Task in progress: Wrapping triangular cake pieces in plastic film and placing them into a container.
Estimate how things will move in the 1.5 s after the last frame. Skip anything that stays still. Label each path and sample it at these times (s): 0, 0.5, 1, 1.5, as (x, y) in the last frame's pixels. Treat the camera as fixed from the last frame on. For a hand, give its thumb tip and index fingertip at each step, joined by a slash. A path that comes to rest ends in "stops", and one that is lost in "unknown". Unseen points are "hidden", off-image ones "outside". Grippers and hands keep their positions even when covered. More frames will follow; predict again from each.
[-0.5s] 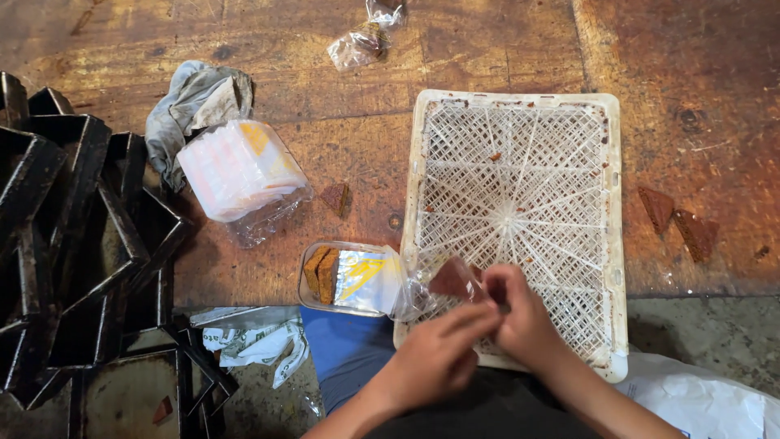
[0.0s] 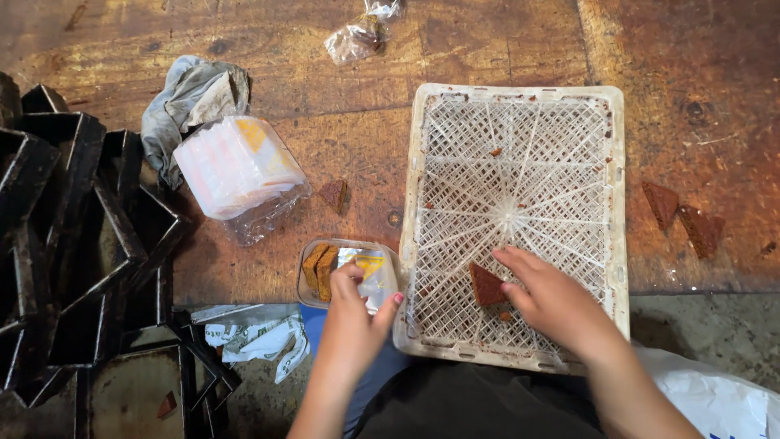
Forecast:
triangular brown cake piece: (486, 285) (493, 297) (502, 298) (426, 304)
left hand: (397, 298)/(363, 273) (356, 318)/(343, 310) (368, 313)/(365, 298) (407, 317)/(419, 276)
right hand: (505, 287)/(493, 250) (486, 309)/(483, 287) (493, 304)/(495, 295) (445, 329)/(426, 301)

